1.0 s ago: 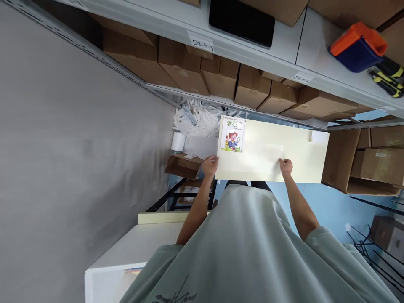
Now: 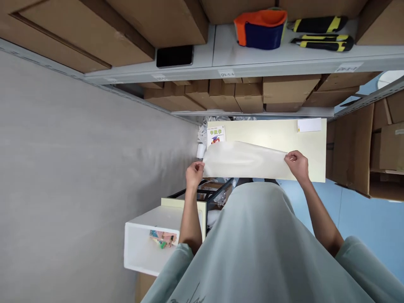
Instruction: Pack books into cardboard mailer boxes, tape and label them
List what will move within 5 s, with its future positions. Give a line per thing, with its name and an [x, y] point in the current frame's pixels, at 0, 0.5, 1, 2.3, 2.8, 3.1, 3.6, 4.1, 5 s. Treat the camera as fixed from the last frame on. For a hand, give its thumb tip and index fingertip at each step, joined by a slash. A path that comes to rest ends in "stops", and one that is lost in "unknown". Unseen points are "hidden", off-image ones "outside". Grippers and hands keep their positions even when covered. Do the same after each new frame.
translucent wrapping sheet: [246, 160] [273, 157] [265, 157] [224, 158] [232, 155] [244, 156] [254, 154] [260, 155] [257, 156]
left hand: [203, 163]/[203, 164] [243, 160]/[243, 160] [241, 160]/[243, 160] [200, 164]/[201, 158] [206, 145]/[203, 141] [221, 138]/[211, 131] [231, 138]/[225, 130] [252, 162]/[251, 156] [232, 150]/[231, 144]
right hand: [286, 157]/[287, 157] [325, 159]/[325, 160] [300, 155]/[300, 154] [220, 147]/[224, 151] [233, 144]/[240, 138] [248, 157]/[261, 149] [253, 163]/[265, 158] [310, 159]/[312, 160] [242, 147]/[241, 147]

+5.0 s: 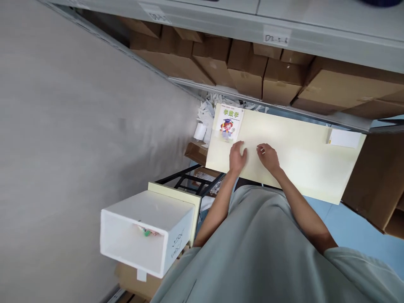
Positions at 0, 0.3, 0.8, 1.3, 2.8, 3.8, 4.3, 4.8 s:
children's book with cartoon cover: [229, 124] [229, 125] [234, 121] [283, 145] [320, 170] [302, 163] stops
translucent wrapping sheet: [281, 166] [281, 166] [281, 166] [281, 166] [281, 166] [259, 158] [249, 154] [249, 154]
left hand: [245, 149]/[245, 142] [218, 129]/[217, 121] [222, 115]/[224, 115] [272, 142]/[270, 140] [309, 174]/[307, 169] [289, 162]/[287, 162] [286, 161]/[287, 162] [336, 126]/[339, 117]
right hand: [259, 149]/[257, 148] [233, 132]/[236, 133] [236, 129]/[241, 128] [298, 149]/[295, 146] [337, 175]/[334, 175] [315, 169]/[314, 167] [315, 169]/[315, 165] outside

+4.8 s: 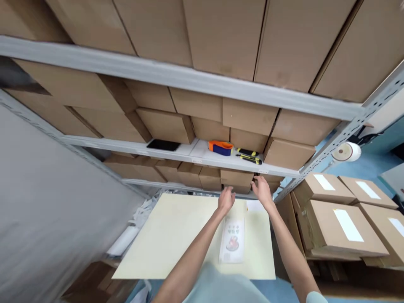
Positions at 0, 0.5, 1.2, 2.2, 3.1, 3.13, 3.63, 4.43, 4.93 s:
yellow and black utility knife: [250, 158] [247, 158] [239, 192] [250, 231] [228, 228] [227, 229] [226, 226] [226, 246] [225, 268]
left hand: [233, 194]/[234, 190] [239, 171]/[241, 168] [240, 197]/[240, 198] [226, 237]/[225, 238] [222, 231]/[221, 231] [221, 228]/[221, 229] [222, 221]/[221, 222] stops
right hand: [253, 182]/[252, 178] [244, 163]/[247, 158] [241, 196]/[241, 195] [245, 231]/[249, 227] [224, 230]/[230, 219] [224, 230]/[230, 219] [223, 229]/[230, 218] [225, 257]/[226, 238] [228, 277]/[225, 262]

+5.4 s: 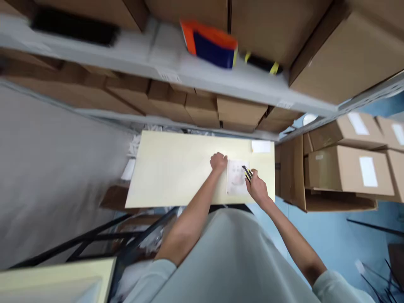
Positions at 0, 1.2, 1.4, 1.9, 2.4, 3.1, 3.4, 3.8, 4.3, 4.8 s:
children's book with cartoon cover: [237, 178] [240, 176] [240, 176] [239, 176] [256, 179] [224, 159] [182, 169] [112, 184] outside outside
yellow and black utility knife: [248, 174] hidden hidden hidden [268, 82] stops
left hand: [227, 155]/[226, 157] [232, 182]/[227, 181] [233, 180]/[228, 179] [227, 180]/[228, 180] [242, 176]/[240, 178] [218, 174]/[224, 170] [186, 193]/[195, 181] [92, 189]/[120, 177] outside outside
right hand: [247, 179]/[250, 171] [256, 178]/[255, 176] [253, 179]/[253, 177] [244, 176]/[246, 176] [265, 180]/[260, 175] [219, 175]/[220, 165] [191, 171]/[197, 171] [124, 190]/[147, 184] [46, 233]/[56, 215] [28, 230]/[87, 191]

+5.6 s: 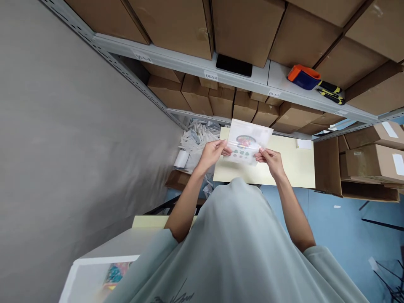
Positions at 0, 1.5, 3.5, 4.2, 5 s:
children's book with cartoon cover: [246, 142] [231, 140] stops
cardboard mailer box: hidden hidden outside hidden [236, 191]
left hand: [228, 140]/[230, 148] [226, 152]/[226, 147] outside outside [213, 249]/[207, 236]
right hand: [260, 149]/[257, 154] [248, 149]/[246, 145] unknown

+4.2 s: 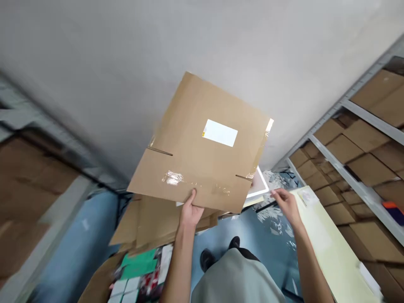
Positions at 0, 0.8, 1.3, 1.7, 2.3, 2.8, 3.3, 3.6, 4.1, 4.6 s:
cardboard mailer box: [202, 145] [329, 183] [371, 228] [374, 237] [367, 234] [386, 229] [390, 232] [390, 234] [385, 231] [384, 231]
left hand: [195, 191]/[196, 184] [303, 185]/[303, 181] [349, 205]/[338, 203] [351, 205]/[347, 199] unknown
right hand: [271, 192]/[270, 197] outside outside outside [400, 267]/[392, 266] outside outside outside outside/[395, 251] outside

